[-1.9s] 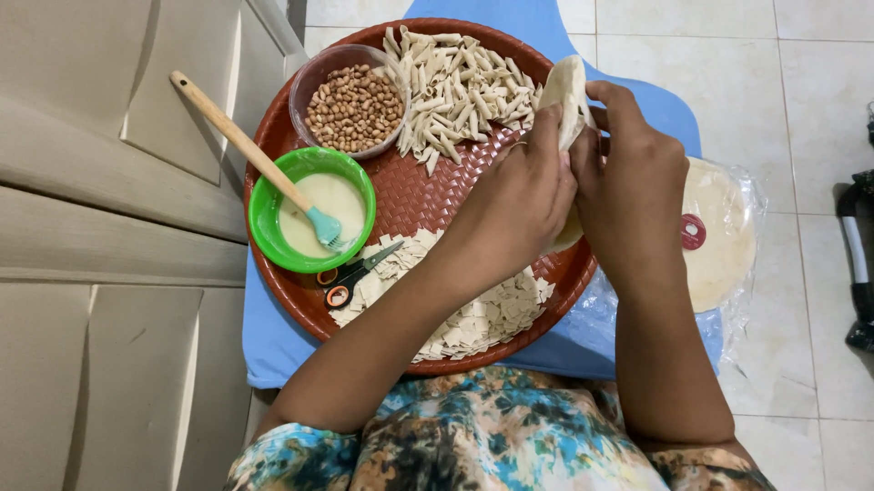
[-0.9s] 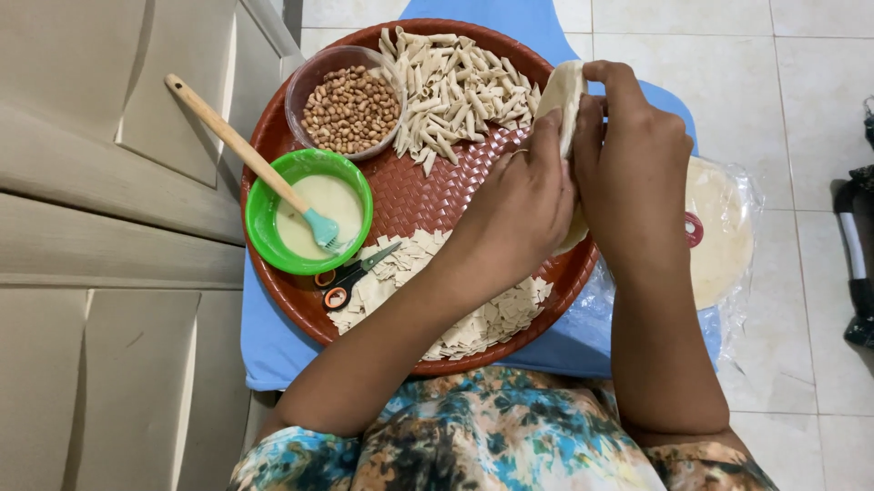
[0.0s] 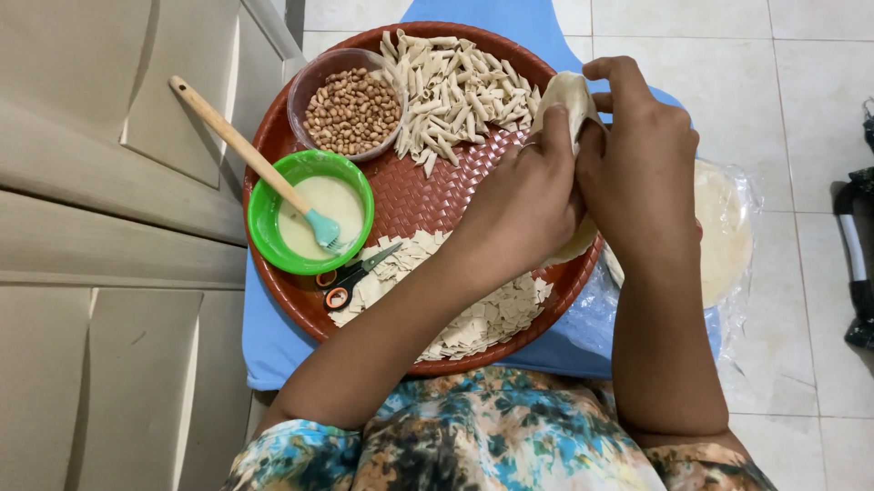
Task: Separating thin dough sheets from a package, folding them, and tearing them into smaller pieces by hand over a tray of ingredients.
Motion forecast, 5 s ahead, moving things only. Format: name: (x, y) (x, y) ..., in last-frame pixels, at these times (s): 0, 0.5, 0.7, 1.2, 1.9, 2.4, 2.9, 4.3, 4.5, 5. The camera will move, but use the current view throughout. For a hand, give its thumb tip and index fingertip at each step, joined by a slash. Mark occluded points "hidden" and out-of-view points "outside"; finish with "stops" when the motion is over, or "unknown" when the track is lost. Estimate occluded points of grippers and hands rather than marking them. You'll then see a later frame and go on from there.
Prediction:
left hand: (575, 179)/(561, 116) (573, 181)/(563, 118) (577, 198)/(570, 120) (569, 181)/(559, 95) (557, 215)/(552, 111) (550, 211)/(549, 109) (547, 212)/(548, 109) (546, 207)/(543, 110) (552, 206)/(543, 110) (563, 194)/(553, 102)
right hand: (602, 125)/(586, 78) (602, 101)/(588, 74) (620, 88)/(611, 57) (602, 114)/(603, 62) (590, 137)/(601, 96) (585, 123)/(596, 65) (580, 119)/(597, 56) (586, 113)/(565, 87) (590, 115)/(569, 89) (598, 129)/(586, 100)

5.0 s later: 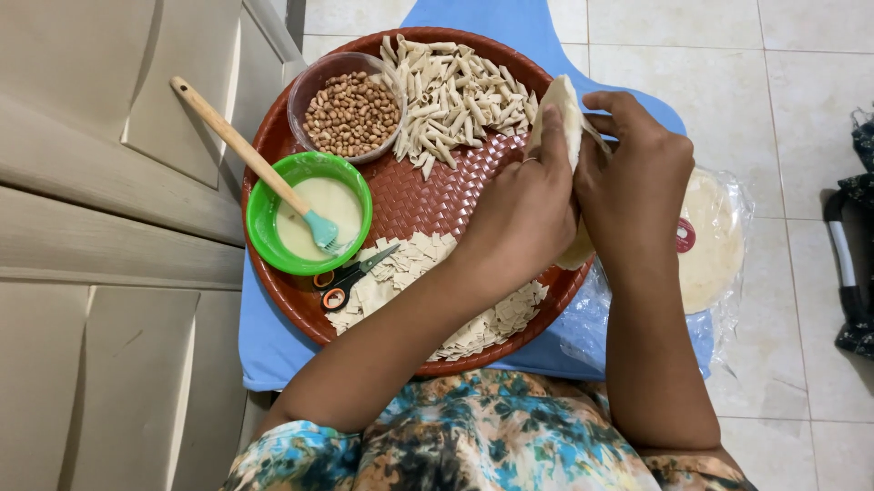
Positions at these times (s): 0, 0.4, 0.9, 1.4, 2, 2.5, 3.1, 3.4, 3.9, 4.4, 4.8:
stack of round dough sheets: (572, 147) (567, 145) (572, 148) (572, 148) (569, 140) (550, 139) (546, 138) (547, 139) (553, 139) (550, 136) (549, 150)
left hand: (559, 196)/(550, 106) (554, 191)/(547, 105) (559, 192)/(556, 109) (555, 196)/(555, 109) (559, 185)/(549, 100) (536, 204)/(539, 133) (536, 217)/(521, 129) (533, 220)/(525, 124) (542, 219)/(535, 127) (533, 217)/(531, 126) (547, 160)/(534, 110)
right hand: (594, 133)/(582, 105) (591, 123)/(576, 105) (597, 130)/(579, 113) (597, 115)/(580, 98) (592, 107)/(577, 82) (577, 145)/(568, 132) (568, 158)/(565, 142) (571, 147)/(565, 134) (576, 159)/(572, 121) (571, 158)/(568, 117) (557, 157)/(574, 105)

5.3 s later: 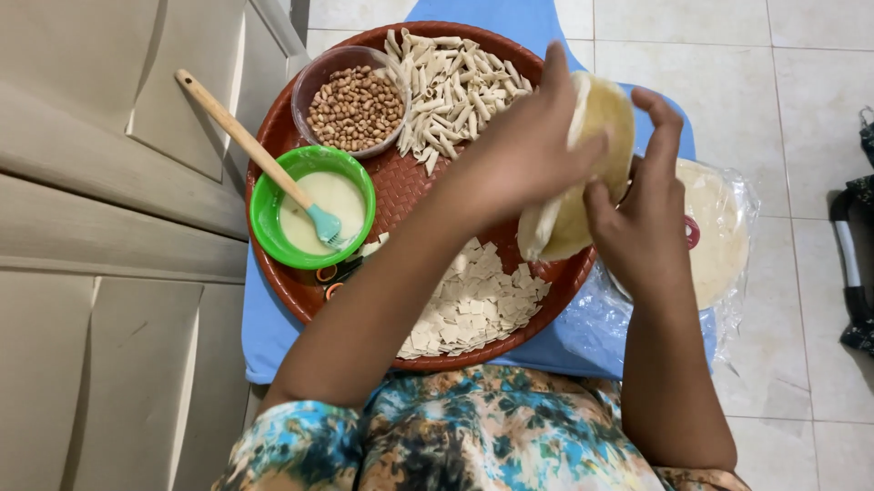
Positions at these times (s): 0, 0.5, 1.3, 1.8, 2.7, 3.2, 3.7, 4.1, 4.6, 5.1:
stack of round dough sheets: (580, 170) (558, 152) (539, 142) (540, 145) (544, 143) (541, 144) (542, 146) (540, 157) stops
left hand: (601, 140)/(556, 57) (535, 161)/(529, 88) (524, 171)/(522, 115) (542, 147)/(545, 107) (547, 142)/(562, 123) (541, 150)/(534, 174) (538, 144)/(527, 169) (539, 173)/(550, 172) (533, 164)/(548, 171) (530, 173)/(543, 190)
right hand: (592, 176)/(626, 101) (580, 138)/(577, 118) (564, 152)/(549, 174) (551, 180)/(540, 194) (531, 218)/(540, 204) (530, 220)/(536, 200) (537, 217)/(544, 199) (540, 209)/(542, 197) (541, 211)/(540, 196) (547, 210)/(554, 200)

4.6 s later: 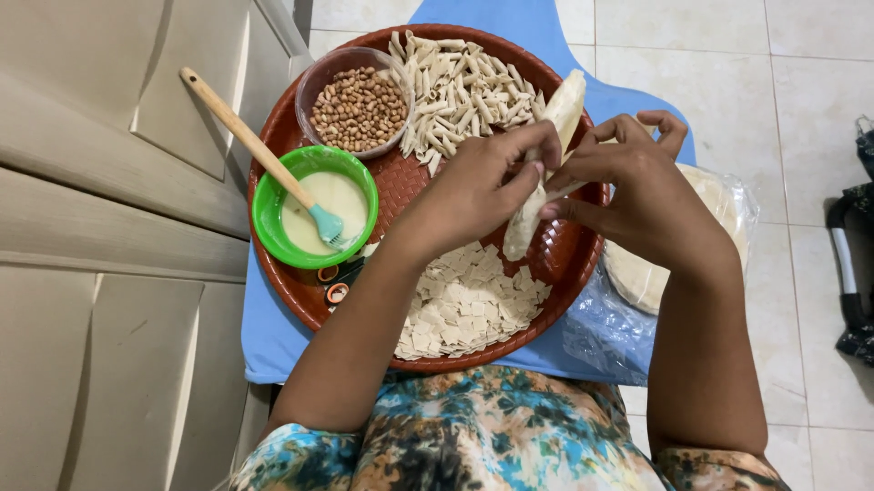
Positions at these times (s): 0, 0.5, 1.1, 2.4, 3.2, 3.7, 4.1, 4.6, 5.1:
stack of round dough sheets: (545, 164) (547, 162) (549, 161) (556, 158) (564, 162) (560, 160) (548, 164) (541, 158) (545, 204)
left hand: (540, 167)/(555, 174) (537, 177)/(549, 193) (537, 173)/(550, 191) (539, 195)/(550, 172) (530, 215)/(558, 176) (526, 201)/(548, 168) (522, 192)/(543, 146) (523, 182)/(529, 108) (519, 191)/(563, 159)
right hand: (546, 215)/(545, 199) (551, 214)/(559, 204) (554, 214)/(557, 205) (768, 121)/outside (588, 208)/(556, 224) (547, 225)/(534, 228) (549, 215)/(531, 217) (547, 204)/(532, 201) (568, 204)/(571, 167)

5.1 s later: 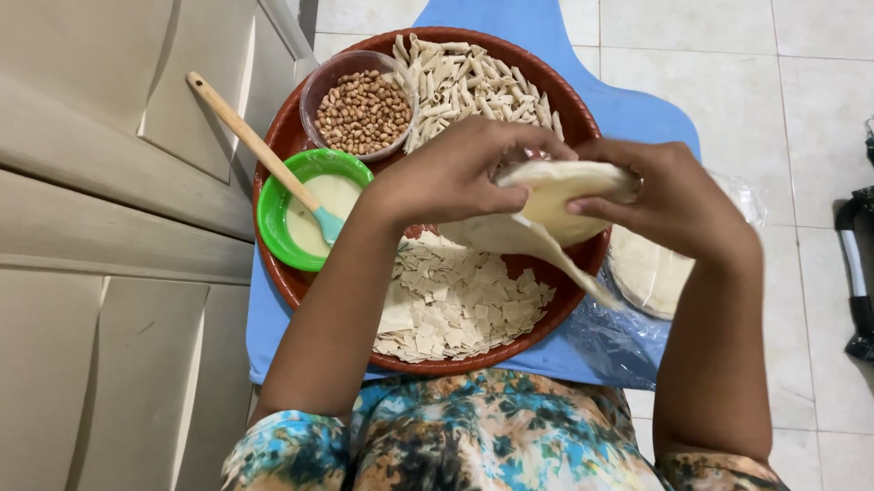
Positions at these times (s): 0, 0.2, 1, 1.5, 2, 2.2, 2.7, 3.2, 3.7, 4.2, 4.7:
stack of round dough sheets: (549, 207) (555, 195) (550, 164) (534, 154) (528, 152) (528, 152) (533, 156) (569, 134) (531, 140) (532, 147) (556, 134)
left hand: (523, 194)/(567, 163) (535, 148)/(543, 79) (506, 232)/(527, 182) (536, 238)/(531, 182) (532, 242)/(528, 181) (535, 234)/(534, 177) (539, 220)/(542, 161) (495, 147)/(385, 81) (498, 140)/(476, 111) (515, 177)/(508, 132) (565, 180)/(543, 141)
right hand: (573, 207)/(575, 170) (570, 182)/(585, 170) (569, 160)/(600, 74) (559, 161)/(584, 89) (562, 161)/(579, 103) (564, 160)/(579, 103) (569, 159)/(585, 103) (644, 120)/(658, 99) (576, 163)/(659, 139) (537, 173)/(546, 161) (576, 159)/(583, 134)

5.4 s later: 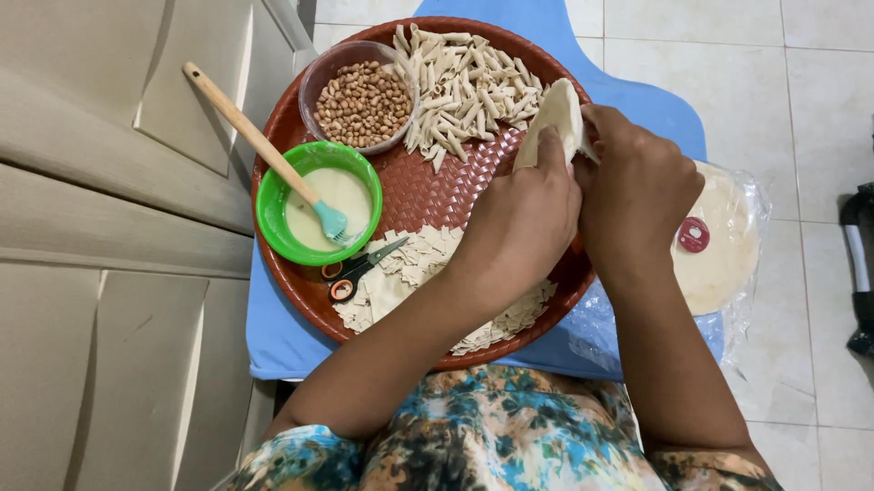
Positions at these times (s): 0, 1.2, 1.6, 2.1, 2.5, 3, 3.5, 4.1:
stack of round dough sheets: (563, 131) (567, 148) (577, 185) (566, 175) (573, 167) (576, 148) (578, 139) (578, 141)
left hand: (564, 179)/(546, 139) (562, 185)/(550, 154) (549, 148)/(545, 100) (537, 135)/(525, 86) (513, 150)/(525, 72) (505, 141)/(522, 134) (480, 153)/(508, 145) (468, 145)/(521, 122)
right hand: (592, 158)/(588, 117) (590, 119)/(587, 114) (575, 121)/(575, 103) (582, 139)/(593, 120) (607, 134)/(614, 113) (615, 113)/(625, 95) (634, 98)/(644, 77) (656, 95)/(669, 84)

